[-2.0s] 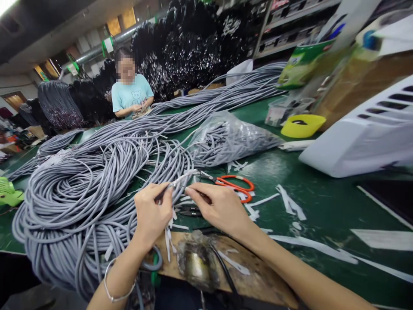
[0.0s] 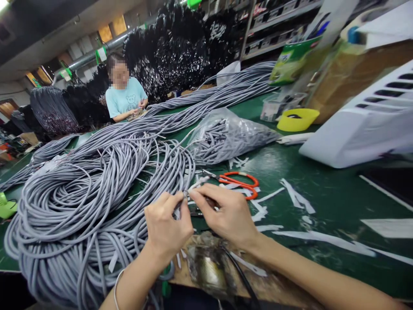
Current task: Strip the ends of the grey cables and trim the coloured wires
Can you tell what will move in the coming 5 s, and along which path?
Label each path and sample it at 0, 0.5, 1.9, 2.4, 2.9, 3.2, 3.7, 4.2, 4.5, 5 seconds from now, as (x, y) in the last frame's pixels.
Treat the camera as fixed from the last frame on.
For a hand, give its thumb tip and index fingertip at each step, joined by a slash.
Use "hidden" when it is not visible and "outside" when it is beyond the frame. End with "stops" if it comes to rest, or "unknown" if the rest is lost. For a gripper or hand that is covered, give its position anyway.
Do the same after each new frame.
grey cable with stripped end: (186, 194) (182, 193) (191, 194) (183, 186) (190, 191) (182, 185) (186, 187) (188, 194) (180, 183) (191, 188)
small dark metal cutting tool: (212, 203) (223, 188) (222, 212) (218, 204) (217, 211) (214, 222) (217, 202) (215, 213) hidden hidden
left hand: (181, 199)/(186, 197) (179, 195)/(186, 196) (182, 199)/(188, 190) (184, 190)/(186, 188) (184, 197)/(190, 190) (179, 187)/(185, 189) (185, 188)/(190, 195) (182, 194)/(189, 186) (177, 186)/(180, 183) (185, 192)/(191, 190)
right hand: (193, 193)/(190, 202) (196, 183)/(201, 187) (199, 202)/(197, 216) (198, 188)/(201, 205) (199, 191)/(196, 204) (196, 213)/(192, 222) (197, 187)/(197, 201) (196, 207)/(192, 216) (201, 192)/(199, 199) (201, 187)/(198, 196)

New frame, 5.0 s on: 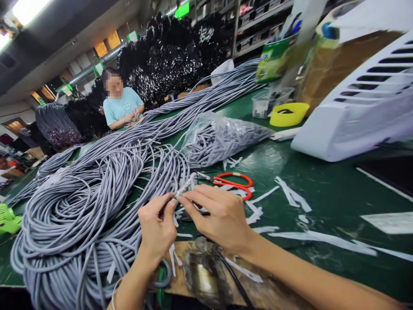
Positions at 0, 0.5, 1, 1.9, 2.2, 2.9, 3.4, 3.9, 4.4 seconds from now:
grey cable with stripped end: (177, 195) (177, 197) (176, 198) (173, 200) (171, 198) (170, 195) (170, 197) (172, 199) (169, 201)
small dark metal cutting tool: hidden hidden (203, 212) (201, 220) (198, 222) hidden hidden hidden hidden
left hand: (171, 200)/(178, 196) (172, 201)/(178, 198) (173, 200)/(180, 194) (174, 199)/(178, 199) (173, 198)/(175, 198) (168, 194)/(173, 198) (169, 199)/(173, 200) (170, 199)/(174, 202) (170, 201)/(173, 207)
right hand: (183, 194)/(184, 203) (183, 194)/(186, 206) (183, 200)/(182, 213) (182, 201)/(179, 213) (179, 201)/(177, 214) (180, 197)/(178, 206) (184, 196)/(184, 208) (179, 211)/(176, 218) (178, 212)/(176, 219)

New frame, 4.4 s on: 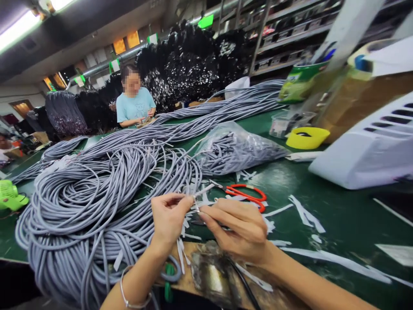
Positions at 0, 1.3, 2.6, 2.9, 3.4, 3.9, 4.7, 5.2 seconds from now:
grey cable with stripped end: (193, 197) (191, 191) (199, 193) (181, 190) (185, 193) (188, 194) (194, 198) (184, 187)
left hand: (194, 197)/(196, 204) (197, 192)/(192, 194) (203, 195)/(195, 194) (183, 193)/(182, 190) (183, 196)/(187, 196) (182, 196)/(187, 198) (188, 202)/(193, 204) (186, 192)/(186, 190)
right hand: (203, 209)/(199, 215) (205, 208)/(199, 212) (221, 174)/(215, 181) (211, 185)/(213, 186) (204, 194)/(201, 201) (204, 198)/(198, 203) (209, 203)/(202, 208) (212, 190)/(206, 194)

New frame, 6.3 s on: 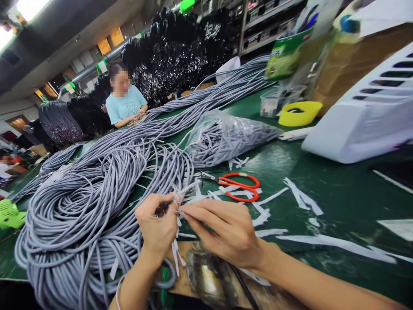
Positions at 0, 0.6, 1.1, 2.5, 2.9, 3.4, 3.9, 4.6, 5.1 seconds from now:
grey cable with stripped end: (177, 197) (174, 199) (168, 200) (173, 202) (175, 200) (180, 200) (172, 195) (184, 198) (183, 202)
small dark metal cutting tool: hidden (201, 205) (249, 166) hidden hidden hidden (219, 187) (212, 200) (232, 182)
left hand: (174, 197)/(175, 199) (173, 188)/(174, 203) (169, 204)/(176, 200) (169, 204)/(174, 201) (169, 204)/(175, 202) (175, 206)/(182, 204) (171, 195)/(177, 204) (191, 201)/(189, 209) (185, 204)/(187, 213)
right hand: (190, 216)/(183, 219) (182, 199)/(182, 205) (220, 162)/(227, 158) (191, 203)/(187, 205) (191, 201)/(190, 201) (193, 195)/(192, 198) (192, 182)/(195, 184) (183, 194)/(197, 206) (184, 187)/(188, 191)

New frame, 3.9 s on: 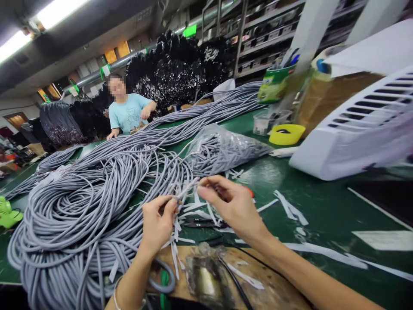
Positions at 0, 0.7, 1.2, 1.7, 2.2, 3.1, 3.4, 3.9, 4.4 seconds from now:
grey cable with stripped end: (177, 198) (189, 201) (188, 205) (181, 203) (185, 204) (166, 199) (187, 193) (183, 202) (184, 204)
small dark metal cutting tool: (221, 193) (215, 204) (234, 188) (256, 171) (230, 199) (219, 204) (238, 192) (235, 213) (229, 211)
left hand: (176, 198)/(181, 207) (197, 203)/(192, 212) (191, 206)/(190, 216) (182, 205)/(185, 203) (183, 207)/(184, 203) (147, 190)/(152, 196) (122, 187)/(128, 191) (179, 204)/(184, 200) (174, 205)/(186, 201)
right hand: (197, 187)/(199, 189) (188, 198)/(201, 210) (190, 190)/(192, 195) (249, 164)/(246, 187) (206, 191)/(203, 197) (197, 195)/(202, 210) (211, 185)/(218, 201) (208, 202)/(208, 203) (204, 203)/(200, 211)

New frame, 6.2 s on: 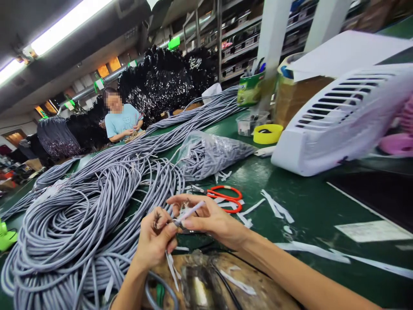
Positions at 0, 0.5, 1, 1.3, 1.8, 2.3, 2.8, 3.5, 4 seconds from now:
grey cable with stripped end: (176, 222) (168, 219) (173, 214) (161, 208) (168, 210) (171, 215) (170, 219) (175, 212) (156, 207)
small dark metal cutting tool: hidden hidden (199, 222) (194, 237) hidden hidden hidden hidden hidden
left hand: (176, 222)/(158, 228) (167, 219)/(151, 231) (176, 220)/(171, 210) (163, 208)/(165, 206) (166, 213)/(172, 209) (169, 215)/(177, 215) (170, 216)/(179, 223) (174, 218)/(177, 218) (161, 212)/(162, 212)
right hand: (185, 224)/(168, 205) (197, 185)/(199, 182) (183, 212)/(174, 217) (182, 228)/(173, 235) (183, 207)/(184, 212) (181, 209)/(183, 217) (174, 217)/(178, 228) (179, 210)/(185, 221) (207, 199)/(209, 209)

